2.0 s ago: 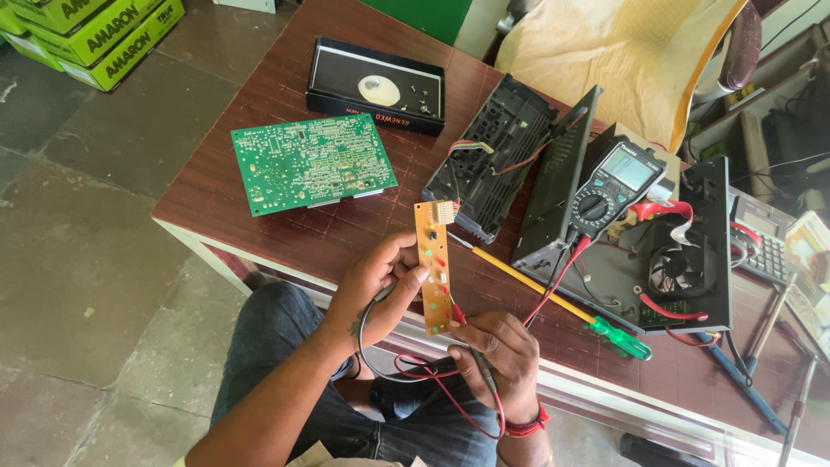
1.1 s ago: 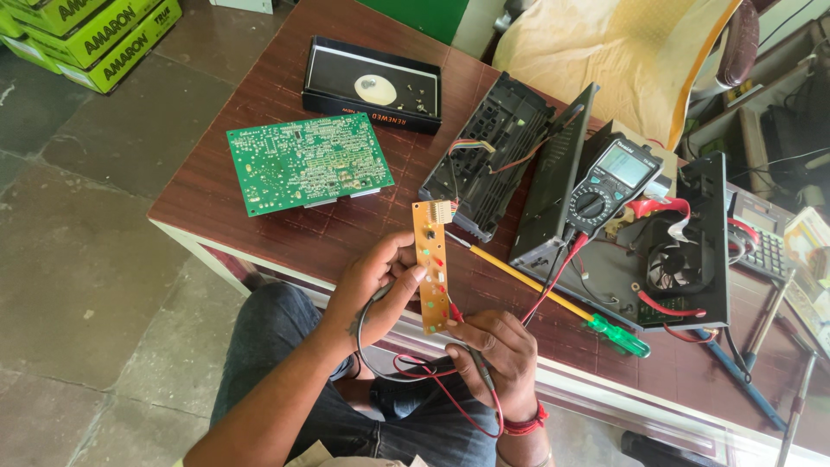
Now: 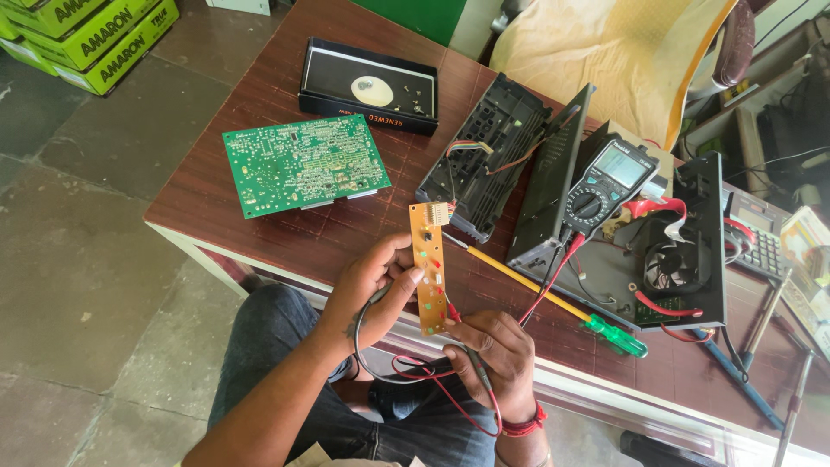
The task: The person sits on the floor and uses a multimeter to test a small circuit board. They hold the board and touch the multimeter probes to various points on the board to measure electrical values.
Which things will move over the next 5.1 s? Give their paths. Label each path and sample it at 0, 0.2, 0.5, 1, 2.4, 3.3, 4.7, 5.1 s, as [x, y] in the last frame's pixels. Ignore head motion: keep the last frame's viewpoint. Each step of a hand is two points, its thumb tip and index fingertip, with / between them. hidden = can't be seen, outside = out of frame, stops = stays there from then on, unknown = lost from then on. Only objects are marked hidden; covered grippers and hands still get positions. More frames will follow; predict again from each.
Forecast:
red multimeter probe: [468, 344] [468, 344] [471, 341] [480, 345] [490, 346] [485, 343] [467, 337] [470, 338]
right hand: [445, 348]/[450, 323] [444, 352]/[452, 321] [457, 351]/[463, 324] [473, 348]/[487, 339] [479, 340]/[486, 332] [478, 339]/[484, 333] [456, 334]/[464, 321] [459, 336]/[467, 323]

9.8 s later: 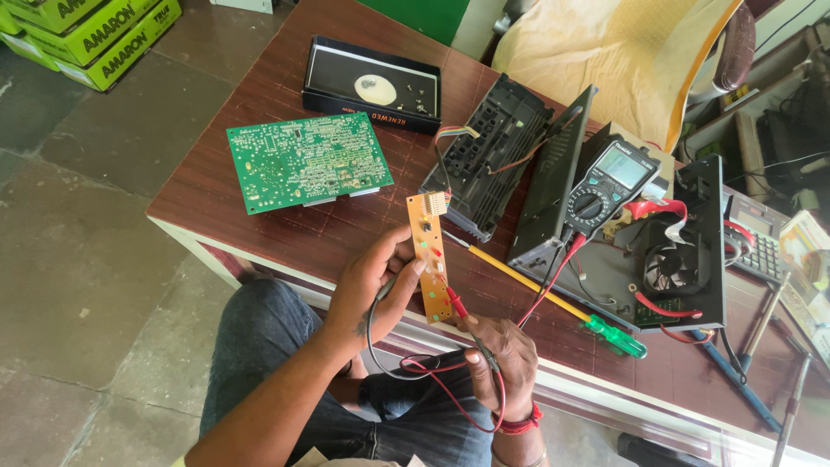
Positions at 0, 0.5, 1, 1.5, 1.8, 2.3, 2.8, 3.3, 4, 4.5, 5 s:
narrow orange and green circuit board: [429, 257] [430, 257] [433, 257] [435, 259] [433, 261] [433, 268] [440, 280] [431, 293] [408, 286] [390, 277] [394, 286]
red multimeter probe: [471, 326] [471, 325] [473, 323] [474, 325] [473, 326] [475, 310] [492, 310] [503, 300] [451, 313] [411, 279] [417, 286]
black multimeter probe: [385, 288] [386, 288] [388, 286] [389, 289] [389, 290] [392, 294] [389, 312] [337, 284] [325, 281] [312, 267] [318, 274]
left hand: [420, 264]/[420, 231] [423, 263]/[421, 230] [423, 264]/[424, 230] [426, 266]/[424, 232] [424, 268]/[421, 232] [427, 279]/[418, 245] [418, 311]/[411, 261] [348, 295]/[358, 254] [329, 296]/[346, 267] [319, 276]/[333, 250] [335, 282]/[347, 259]
right hand: [464, 349]/[470, 319] [465, 349]/[470, 319] [467, 349]/[474, 318] [465, 350]/[474, 318] [463, 348]/[472, 317] [444, 334]/[473, 300] [469, 334]/[494, 299] [482, 324]/[507, 290] [439, 306]/[450, 293] [393, 279]/[405, 249] [397, 285]/[406, 254]

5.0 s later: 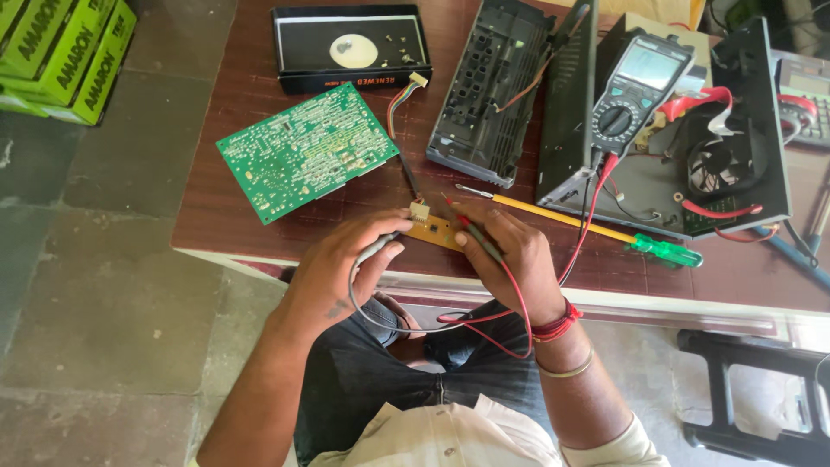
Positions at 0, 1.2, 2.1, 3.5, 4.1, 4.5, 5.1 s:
narrow orange and green circuit board: [454, 237] [459, 236] [465, 241] [477, 237] [476, 242] [483, 248] [487, 245]
red multimeter probe: [476, 232] [475, 235] [516, 249] [553, 281] [559, 256] [555, 261] [567, 269]
black multimeter probe: [379, 244] [376, 242] [376, 246] [380, 242] [383, 242] [384, 245] [387, 260]
left hand: [397, 247]/[402, 223] [393, 241]/[398, 225] [393, 245]/[398, 231] [399, 236]/[406, 226] [402, 238]/[407, 227] [403, 241]/[408, 227] [398, 264]/[410, 250]
right hand: [456, 236]/[458, 203] [456, 239]/[460, 206] [498, 245]/[502, 228] [535, 266]/[545, 258] [530, 248]/[533, 228] [516, 274]/[529, 239] [541, 261]/[545, 252]

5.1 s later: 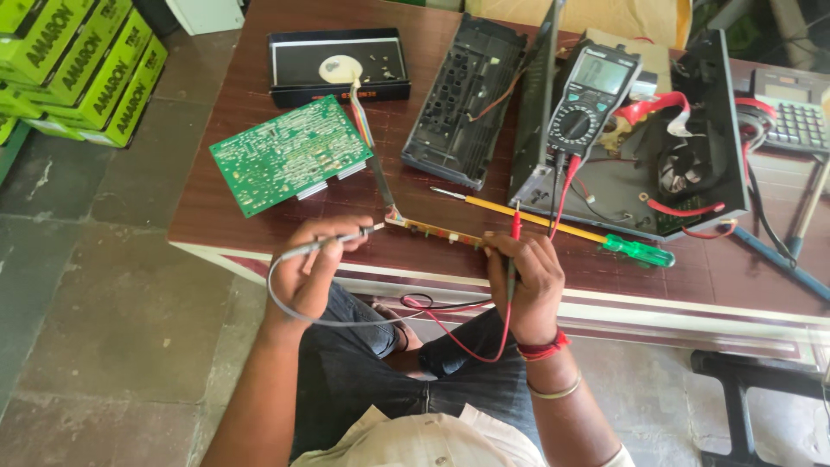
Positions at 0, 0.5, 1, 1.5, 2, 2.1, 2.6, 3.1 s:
red multimeter probe: [514, 254] [517, 256] [508, 254] [528, 259] [528, 263] stops
black multimeter probe: [335, 240] [426, 255] [441, 242] [437, 235] stops
left hand: [344, 244]/[359, 232] [439, 264]/[450, 239] [460, 245]/[466, 225] [449, 239]/[452, 228] [449, 240]/[444, 235] [448, 240]/[446, 235] stops
right hand: [491, 249]/[491, 238] [490, 255]/[495, 238] [493, 263]/[488, 244] [507, 253]/[502, 224] [503, 258]/[502, 244] stops

